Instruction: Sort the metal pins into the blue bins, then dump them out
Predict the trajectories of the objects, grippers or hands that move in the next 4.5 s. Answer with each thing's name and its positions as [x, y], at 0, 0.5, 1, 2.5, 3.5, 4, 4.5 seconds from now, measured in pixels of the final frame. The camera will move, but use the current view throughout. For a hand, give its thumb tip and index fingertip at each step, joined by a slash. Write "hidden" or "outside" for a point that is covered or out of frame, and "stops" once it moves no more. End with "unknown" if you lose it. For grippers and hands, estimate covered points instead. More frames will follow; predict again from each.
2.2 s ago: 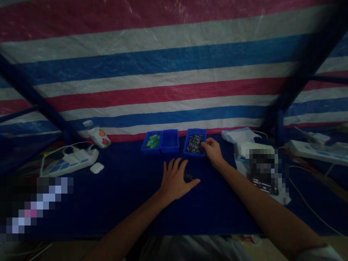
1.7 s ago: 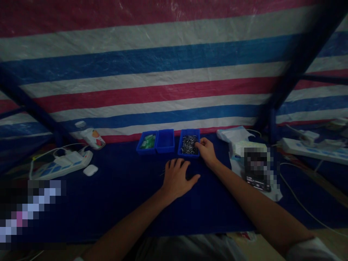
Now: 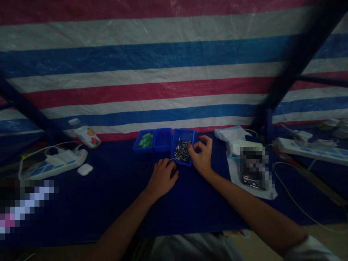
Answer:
blue plastic bin: [183, 147] [185, 149] [186, 150] [179, 149] stops
pile of metal pins: [182, 150] [182, 153] [184, 154] [175, 163] [172, 169] stops
left hand: [177, 170]/[176, 170] [176, 171]/[175, 171] [175, 170]/[174, 171] [180, 175]/[171, 159] unknown
right hand: [190, 144]/[194, 151] [189, 145]/[199, 134] [194, 141]/[196, 133] [182, 157]/[184, 143] [177, 166]/[175, 153] [177, 166]/[174, 153] [179, 163]/[178, 149]

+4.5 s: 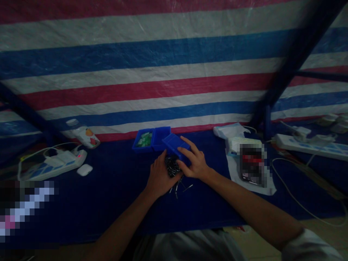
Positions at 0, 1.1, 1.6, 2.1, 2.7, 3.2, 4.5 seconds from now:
blue plastic bin: [176, 146] [183, 142] [185, 142] [190, 138] [194, 135] [200, 131] [201, 131]
pile of metal pins: [173, 168] [178, 169] [180, 170] [180, 170] [175, 174] [170, 171] [164, 171]
left hand: [180, 171]/[168, 149] [179, 170]/[174, 155] [179, 170]/[175, 156] [178, 168]/[174, 154] [196, 169]/[191, 153] [198, 166]/[188, 154] [218, 183]/[208, 158]
right hand: [178, 161]/[177, 148] [185, 152]/[185, 139] [189, 149]/[190, 136] [197, 142]/[200, 129] [206, 135]/[208, 123] [214, 129]/[216, 122] [216, 127]/[218, 121]

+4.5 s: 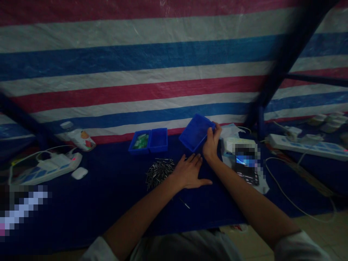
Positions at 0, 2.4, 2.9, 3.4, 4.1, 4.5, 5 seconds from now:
blue plastic bin: [196, 133] hidden [173, 139] [167, 139] stops
blue plastic bin: [140, 142] [140, 142] [140, 143] [141, 143] [171, 150] [194, 151] [187, 152]
pile of green plastic pieces: [141, 141] [141, 141] [141, 141] [141, 141] [169, 152] [191, 152] [181, 154]
left hand: [214, 184]/[204, 159] [200, 189]/[196, 169] [140, 147]/[134, 140] [140, 152]/[134, 151] [161, 165]/[157, 160] [166, 192]/[163, 160] [171, 189]/[166, 158]

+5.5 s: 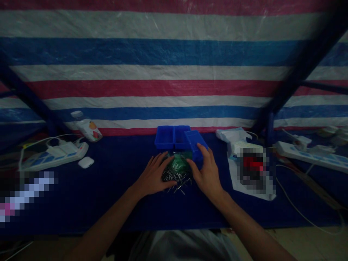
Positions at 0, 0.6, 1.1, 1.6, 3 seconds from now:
blue plastic bin: [196, 146] [192, 146] [197, 144] [188, 144] [144, 140]
left hand: [175, 183]/[174, 157] [173, 174]/[171, 156] [173, 173]/[171, 156] [171, 171]/[169, 153] [146, 149]/[140, 145]
right hand: [190, 160]/[197, 142] [190, 164]/[191, 148] [194, 161]/[197, 145] [195, 162]/[187, 154] [189, 166]/[197, 153]

